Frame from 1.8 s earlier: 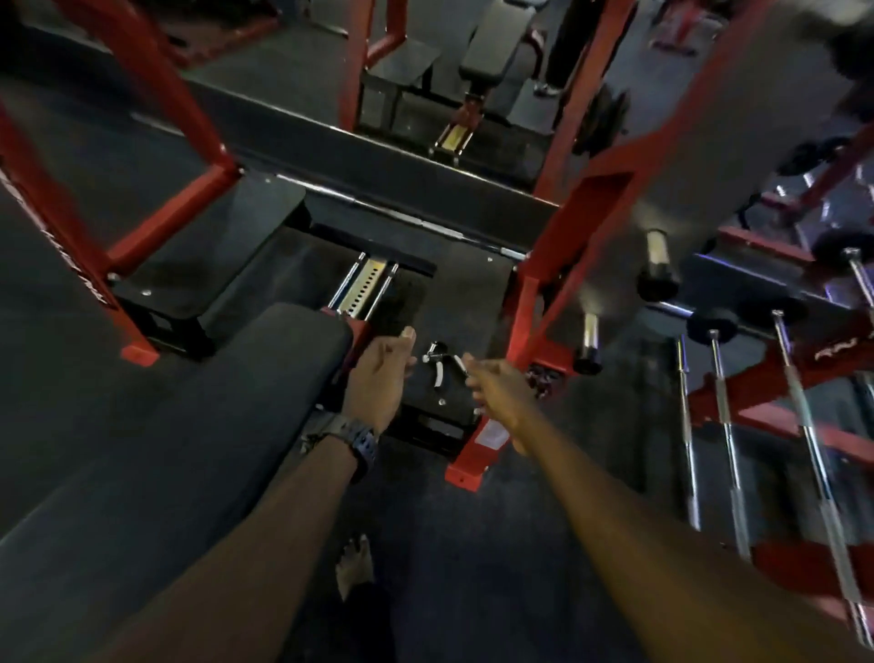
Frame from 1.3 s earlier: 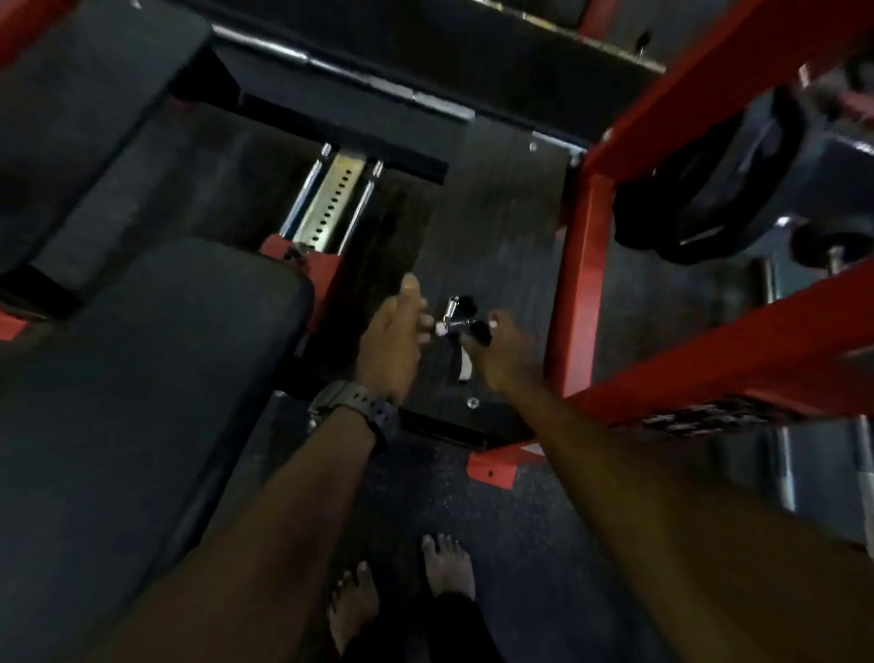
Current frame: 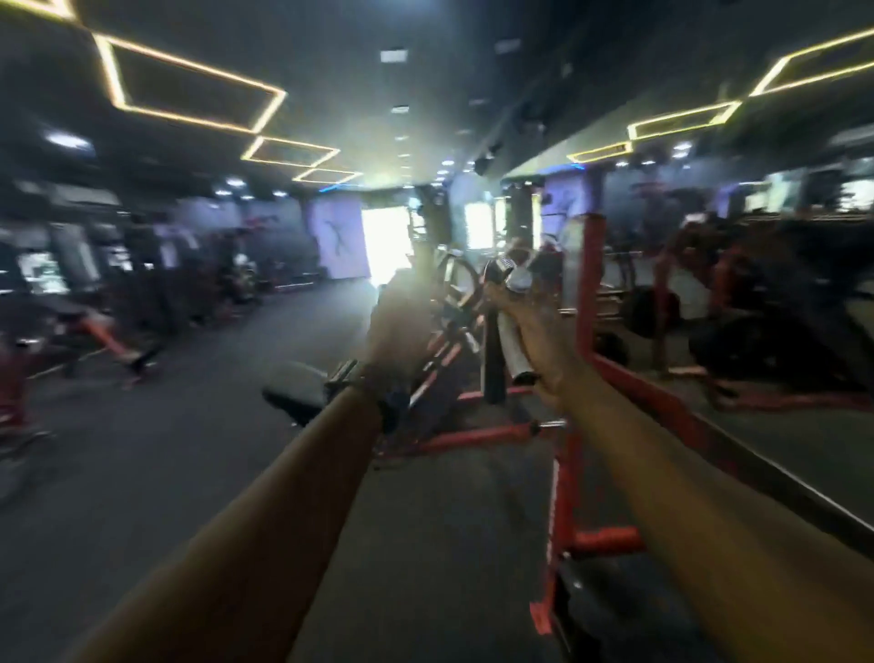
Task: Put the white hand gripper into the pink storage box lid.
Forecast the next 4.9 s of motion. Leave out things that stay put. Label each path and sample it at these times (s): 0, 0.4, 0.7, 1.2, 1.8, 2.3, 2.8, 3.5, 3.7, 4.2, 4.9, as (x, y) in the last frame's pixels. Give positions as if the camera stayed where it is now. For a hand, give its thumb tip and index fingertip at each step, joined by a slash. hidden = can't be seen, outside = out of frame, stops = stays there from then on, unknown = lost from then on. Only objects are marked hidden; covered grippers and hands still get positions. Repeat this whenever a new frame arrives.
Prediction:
white and black hand gripper: (505, 325) (131, 385) outside hidden hidden outside outside outside outside outside outside
left hand: (422, 253)/(446, 282) outside/(0, 320) unknown
right hand: (478, 287)/(486, 278) (63, 339)/(98, 303) outside unknown

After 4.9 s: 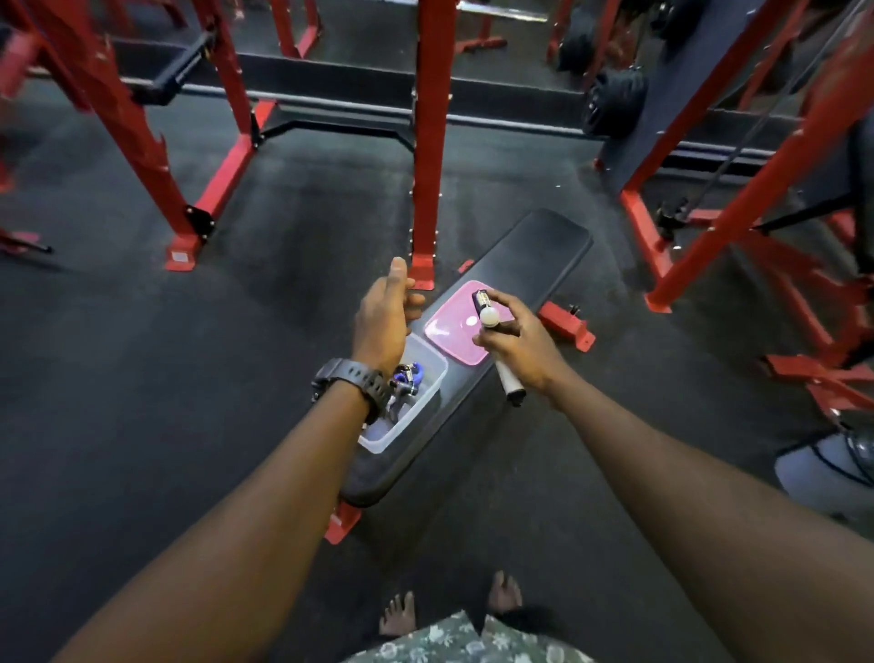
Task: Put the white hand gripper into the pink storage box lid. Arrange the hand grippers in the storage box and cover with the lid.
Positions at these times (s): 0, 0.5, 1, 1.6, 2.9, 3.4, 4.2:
white and black hand gripper: (497, 342) (473, 302) (464, 300) (453, 327) stops
white and black hand gripper: (402, 388) (402, 388) (402, 388) (402, 388) (381, 352) (469, 290) (459, 316)
left hand: (398, 257)/(422, 286) (406, 245)/(417, 267) (410, 255)/(422, 270) (374, 326)/(393, 333) (383, 371)/(377, 364) (480, 304)/(473, 298) (470, 335)/(465, 335)
right hand: (471, 340)/(476, 293) (460, 304)/(453, 276) (454, 304)/(447, 282) (455, 334)/(449, 313) (393, 331)/(384, 333) (461, 274)/(459, 281) (478, 321)/(476, 312)

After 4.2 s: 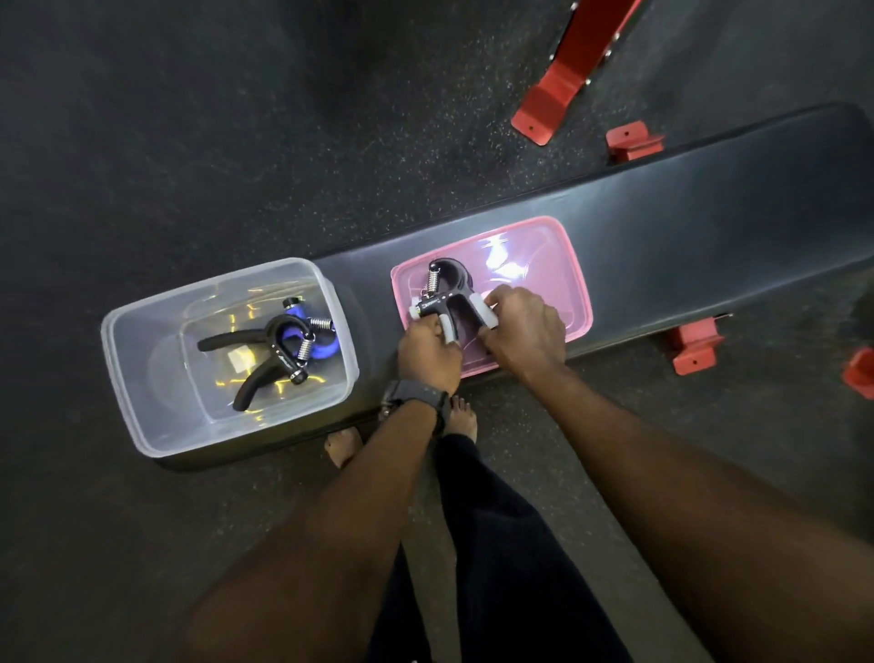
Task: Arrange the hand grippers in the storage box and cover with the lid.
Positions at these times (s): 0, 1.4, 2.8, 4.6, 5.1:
white and black hand gripper: (440, 306) (440, 306) (440, 306) (438, 311) (462, 317)
white and black hand gripper: (453, 297) (423, 314) (423, 314) (457, 301) (446, 281)
black hand gripper: (266, 353) (276, 348) (203, 349) (214, 362) (214, 362)
blue hand gripper: (314, 338) (314, 338) (281, 327) (293, 320) (293, 320)
left hand: (449, 345)/(446, 333) (276, 372)/(265, 308) (236, 358)/(186, 321) (439, 343)/(439, 331) (439, 329)/(440, 332)
right hand: (483, 326)/(496, 304) (300, 358)/(311, 334) (295, 314)/(295, 290) (473, 322)/(492, 310) (467, 286)/(485, 280)

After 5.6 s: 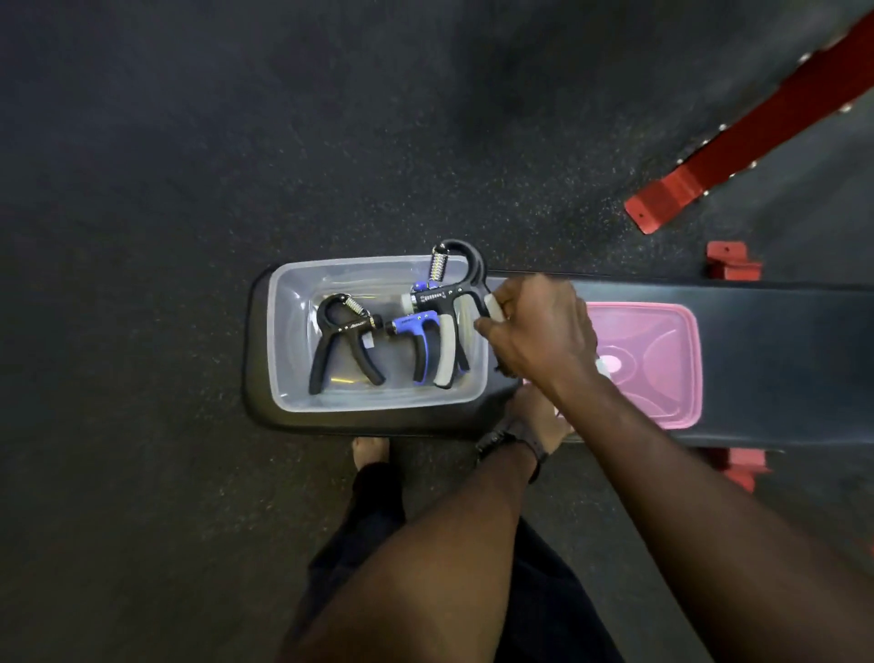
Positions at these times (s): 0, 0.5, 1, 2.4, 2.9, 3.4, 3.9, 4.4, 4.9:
white and black hand gripper: (577, 368) (567, 362) (557, 357) (323, 321) (370, 306) (341, 322) (340, 317) (342, 328) (342, 328)
white and black hand gripper: (453, 298) (516, 301) (583, 364) (420, 318) stops
right hand: (484, 318)/(500, 317) (542, 325)/(554, 322) (605, 382)/(616, 383) (436, 324)/(456, 320) (410, 319)/(408, 317) (354, 339)/(360, 345) (350, 345)/(367, 342) (625, 341)/(619, 347) (679, 376)/(677, 381)

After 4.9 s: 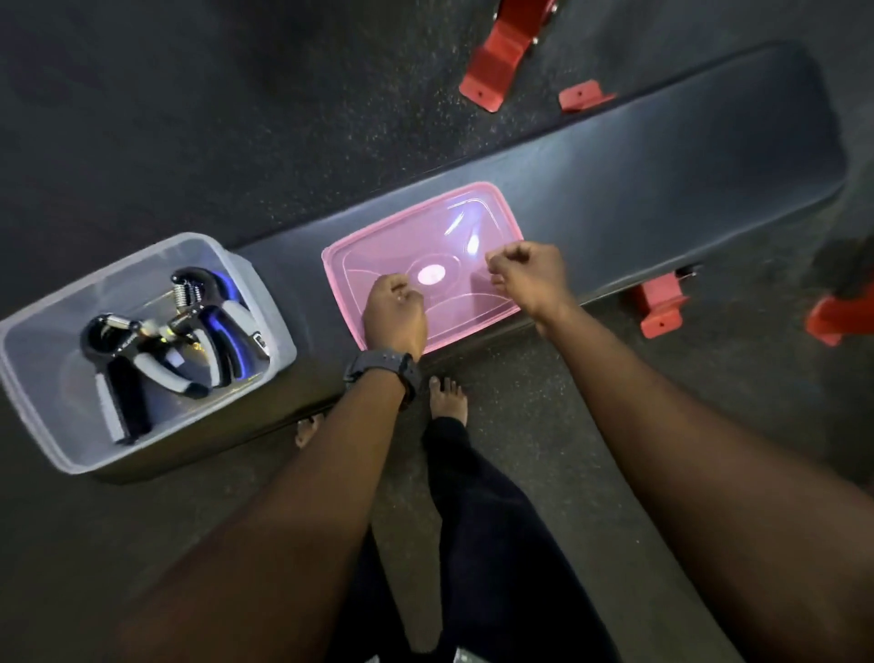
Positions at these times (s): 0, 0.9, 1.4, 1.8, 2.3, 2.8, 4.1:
pink storage box lid: (429, 271) outside (178, 354) (169, 344) (171, 348) (176, 344) (166, 348)
left hand: (412, 294)/(413, 280) outside (43, 424)/outside (65, 385)/outside (78, 376)/outside (90, 375)/outside (123, 374)/(105, 322)
right hand: (488, 260)/(485, 267) (132, 23)/(131, 148) (230, 339)/(245, 289) (217, 298)/(228, 267) (221, 287)/(233, 266) (226, 284)/(244, 265) (132, 357)/(130, 322)

